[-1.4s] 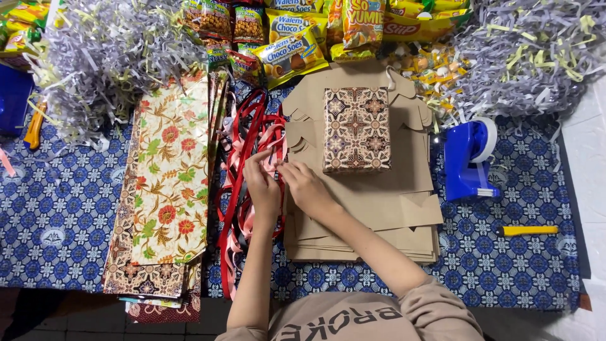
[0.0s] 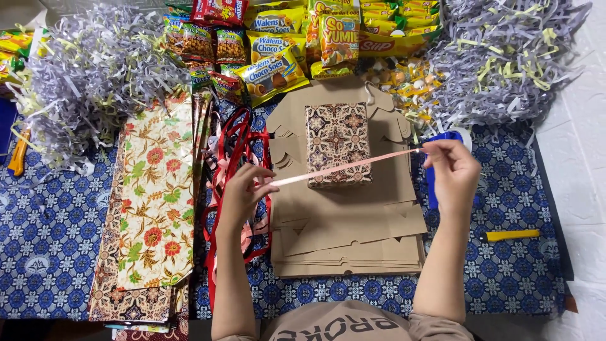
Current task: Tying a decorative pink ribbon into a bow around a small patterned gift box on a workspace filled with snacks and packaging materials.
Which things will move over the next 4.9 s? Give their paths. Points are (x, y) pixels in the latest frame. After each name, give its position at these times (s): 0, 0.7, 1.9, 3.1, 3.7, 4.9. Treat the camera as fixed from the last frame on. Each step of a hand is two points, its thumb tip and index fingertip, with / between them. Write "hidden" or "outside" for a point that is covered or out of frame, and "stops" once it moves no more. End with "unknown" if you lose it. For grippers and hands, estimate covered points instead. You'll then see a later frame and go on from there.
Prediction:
patterned gift box: (338, 144) (338, 144) (338, 144) (338, 144) (340, 144) (351, 152)
pink ribbon: (308, 176) (340, 180) (341, 158) (335, 140) (337, 138) (310, 157)
left hand: (282, 188)/(276, 175) (333, 190)/(335, 188) (239, 175)/(244, 180) (275, 144)/(274, 137) (313, 142)/(306, 134) (303, 154)/(304, 157)
right hand: (427, 143)/(425, 146) (341, 195)/(338, 171) (462, 130)/(466, 132) (394, 163)/(397, 155) (352, 186)/(353, 156) (371, 191)/(368, 163)

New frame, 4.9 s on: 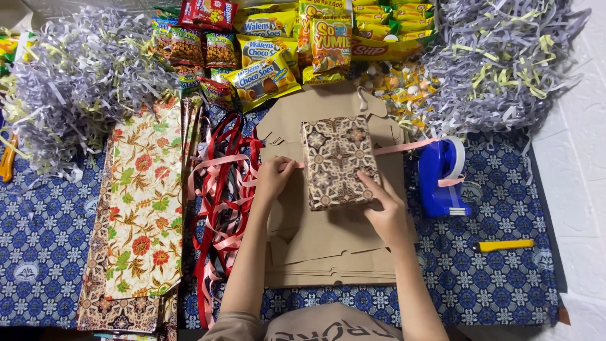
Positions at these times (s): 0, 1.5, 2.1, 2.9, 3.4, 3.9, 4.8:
pink ribbon: (301, 164) (291, 166) (290, 168) (297, 135) (345, 88) (358, 132) (347, 129)
left hand: (293, 161)/(295, 164) (267, 160)/(268, 158) (244, 121)/(245, 125) (304, 103)/(309, 70) (335, 90)/(345, 26) (365, 87)/(359, 46) (341, 126)/(360, 110)
right hand: (361, 201)/(357, 174) (383, 168)/(382, 163) (421, 150)/(425, 147) (422, 117)/(428, 105) (358, 113)/(399, 25) (347, 125)/(367, 70) (373, 111)/(388, 86)

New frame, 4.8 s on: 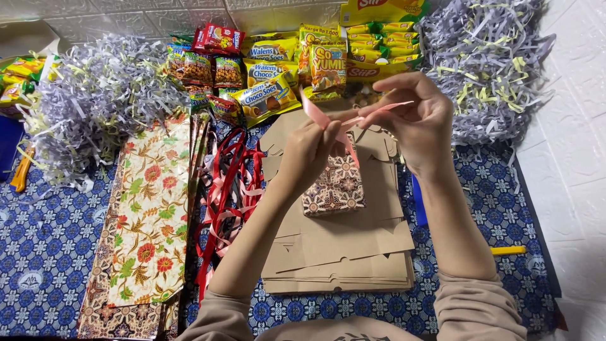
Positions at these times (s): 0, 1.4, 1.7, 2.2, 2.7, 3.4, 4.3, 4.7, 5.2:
pink ribbon: (343, 128) (343, 146) (335, 146) (333, 157) (329, 162) (332, 165) (335, 163) (333, 164) (330, 163)
left hand: (338, 125)/(354, 113) (345, 157)/(340, 156) (303, 159)/(314, 164) (274, 196)/(283, 197) (295, 229)/(300, 224) (296, 244)/(304, 232) (330, 178)/(326, 176) (315, 192)/(327, 171) (310, 194)/(324, 172)
right hand: (365, 111)/(377, 90) (347, 150)/(335, 146) (364, 133)/(366, 120) (391, 112)/(392, 104) (376, 104)/(378, 95) (389, 107)/(394, 97) (340, 157)/(346, 154) (338, 156)/(340, 153) (332, 148)/(339, 149)

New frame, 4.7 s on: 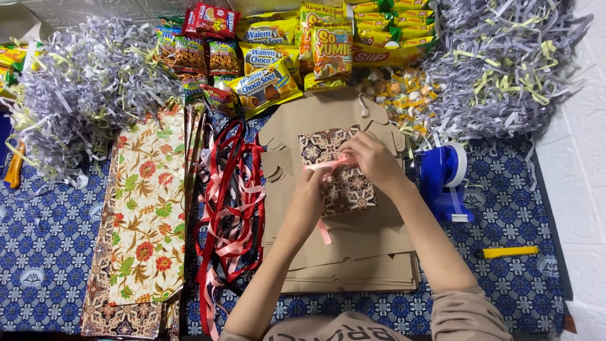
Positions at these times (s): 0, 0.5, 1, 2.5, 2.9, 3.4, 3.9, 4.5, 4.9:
left hand: (316, 194)/(330, 171) (311, 195)/(326, 172) (318, 189)/(329, 180) (319, 205)/(322, 195) (337, 189)/(317, 190) (327, 181)/(322, 181) (326, 181)/(328, 183) (322, 192)/(322, 188) (324, 203)/(323, 195)
right hand: (342, 155)/(344, 151) (335, 146)/(343, 147) (331, 145)/(344, 151) (330, 156)/(345, 159) stops

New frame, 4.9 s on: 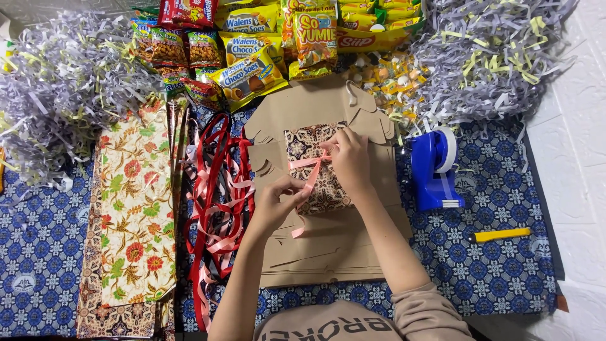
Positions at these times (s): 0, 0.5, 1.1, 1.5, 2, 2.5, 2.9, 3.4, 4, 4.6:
pink ribbon: (317, 162) (317, 162) (320, 151) (327, 155) (324, 151) (320, 148) (318, 149) (318, 155) (319, 152) (322, 151)
left hand: (312, 194)/(311, 186) (317, 163)/(319, 157) (312, 143)/(314, 136) (316, 144)/(318, 139) (319, 146)/(323, 140) (312, 145)/(314, 140) (309, 144)/(311, 137) (312, 146)/(312, 141) (308, 144)/(311, 137) (314, 151)/(320, 138)
right hand: (315, 146)/(332, 149) (317, 146)/(332, 148) (314, 144)/(327, 146) (334, 143)/(336, 139) (324, 124)/(328, 119) (320, 142)/(318, 143) (325, 171)/(325, 172) (326, 160)/(330, 161) (319, 150)/(326, 150) (321, 153)/(328, 153)

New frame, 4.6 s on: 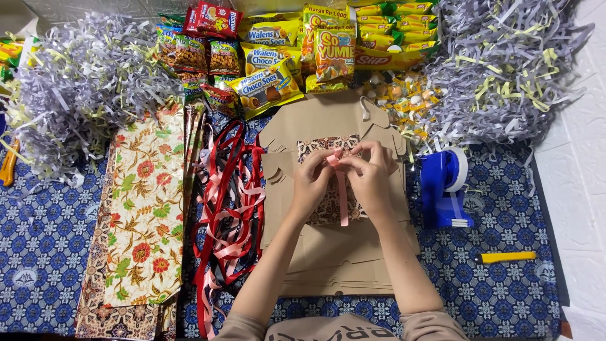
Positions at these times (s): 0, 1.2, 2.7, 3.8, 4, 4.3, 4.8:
left hand: (330, 164)/(337, 152) (335, 155)/(343, 159) (333, 159)/(340, 160) (333, 160)/(330, 158) (335, 161)/(333, 159) (339, 162)/(336, 160) (332, 161)/(327, 161)

